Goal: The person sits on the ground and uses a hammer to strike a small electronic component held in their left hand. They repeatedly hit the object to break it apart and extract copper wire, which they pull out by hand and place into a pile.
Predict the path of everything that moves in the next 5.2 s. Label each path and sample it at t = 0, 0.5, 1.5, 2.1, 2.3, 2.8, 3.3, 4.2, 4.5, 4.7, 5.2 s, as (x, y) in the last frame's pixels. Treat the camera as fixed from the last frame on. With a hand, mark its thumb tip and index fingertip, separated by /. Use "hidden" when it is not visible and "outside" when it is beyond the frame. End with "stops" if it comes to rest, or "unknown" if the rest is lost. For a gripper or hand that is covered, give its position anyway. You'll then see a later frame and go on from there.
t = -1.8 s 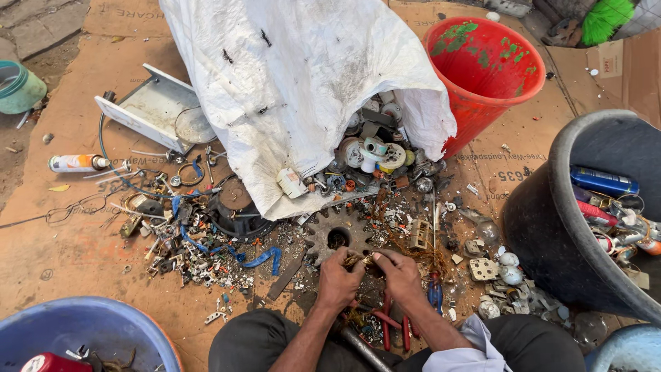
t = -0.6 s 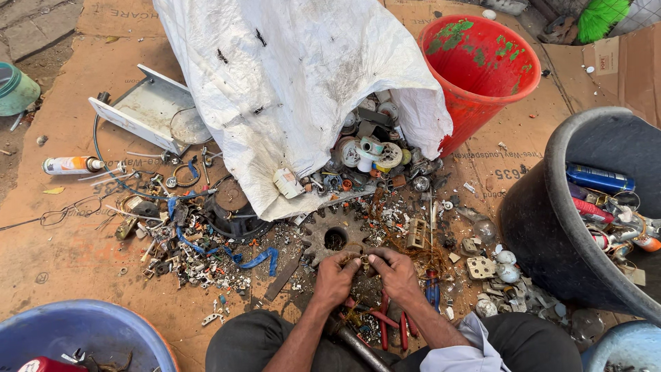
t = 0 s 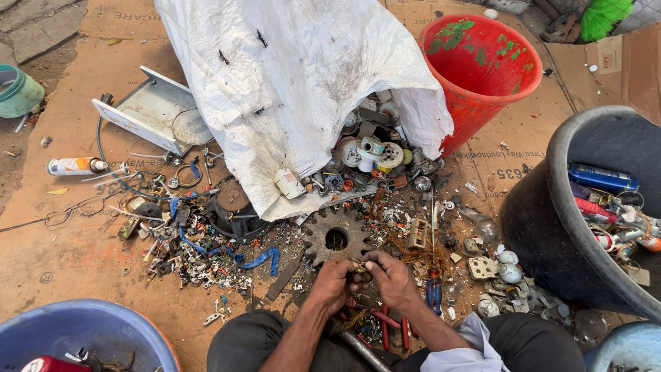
metal-handled hammer: (353, 343) (353, 343) (359, 333) (379, 292) (368, 264) (366, 261) (362, 269) (365, 326) (379, 336) stops
small copper-wound electronic component: (360, 268) (359, 264) (336, 249) (331, 247) (326, 246) (325, 252) (323, 252) (334, 247) (348, 267) (362, 272) (330, 253)
left hand: (357, 264)/(360, 267) (356, 266)/(358, 269) (328, 255)/(324, 243) (318, 256)/(310, 249) (317, 257)/(308, 250) (316, 259)/(305, 250) (316, 260)/(307, 251) (324, 253)/(320, 240) (342, 265)/(346, 252) (355, 271)/(357, 261) (340, 255)/(337, 247)
right hand: (368, 264)/(364, 262) (369, 265)/(365, 266) (371, 365)/(366, 306) (379, 329)/(393, 286) (367, 291)/(373, 264) (358, 279)/(365, 250) (358, 285)/(361, 255) (371, 352)/(370, 323) (371, 312)/(375, 295) (376, 279)/(378, 270) (369, 293)/(370, 269)

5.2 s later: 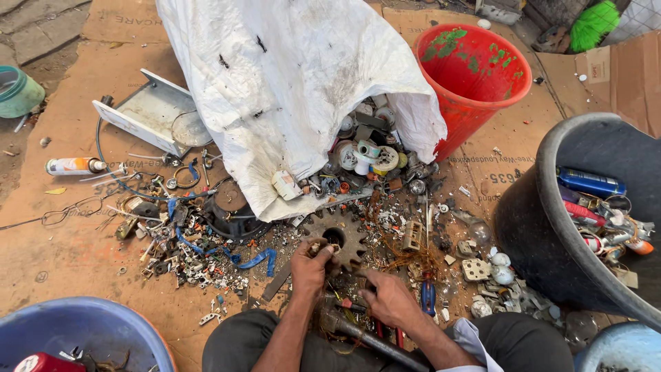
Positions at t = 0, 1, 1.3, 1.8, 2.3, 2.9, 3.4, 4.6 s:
small copper-wound electronic component: (323, 249) (328, 242) (358, 276) (368, 301) (374, 306) (368, 311) (365, 308) (340, 301)
left hand: (333, 250)/(330, 243) (337, 246)/(335, 237) (352, 286)/(361, 260) (373, 309)/(372, 303) (371, 311)/(369, 303) (364, 314)/(363, 309) (360, 313)/(360, 310) (332, 296)/(332, 297)
right hand: (361, 287)/(362, 264) (354, 293)/(358, 271) (374, 286)/(372, 283) (388, 306)/(386, 287) (387, 313)/(388, 306) (379, 319)/(375, 305) (374, 312)/(372, 305) (382, 313)/(377, 289)

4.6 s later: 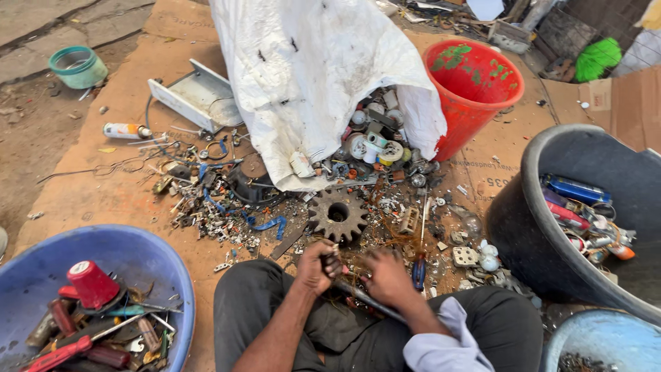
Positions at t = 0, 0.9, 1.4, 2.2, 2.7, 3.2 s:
tangled bundle of copper wire: (408, 242) (329, 235) (321, 212) (367, 230) (380, 253) (369, 256)
left hand: (328, 248)/(328, 249) (343, 216)/(340, 214) (334, 175)/(332, 180) (382, 196)/(375, 191) (389, 266)/(382, 255) (376, 256)/(364, 236)
right hand: (371, 272)/(368, 252) (385, 256)/(387, 227) (395, 236)/(392, 230) (380, 247)/(374, 248) (400, 236)/(397, 231) (390, 233)/(389, 229)

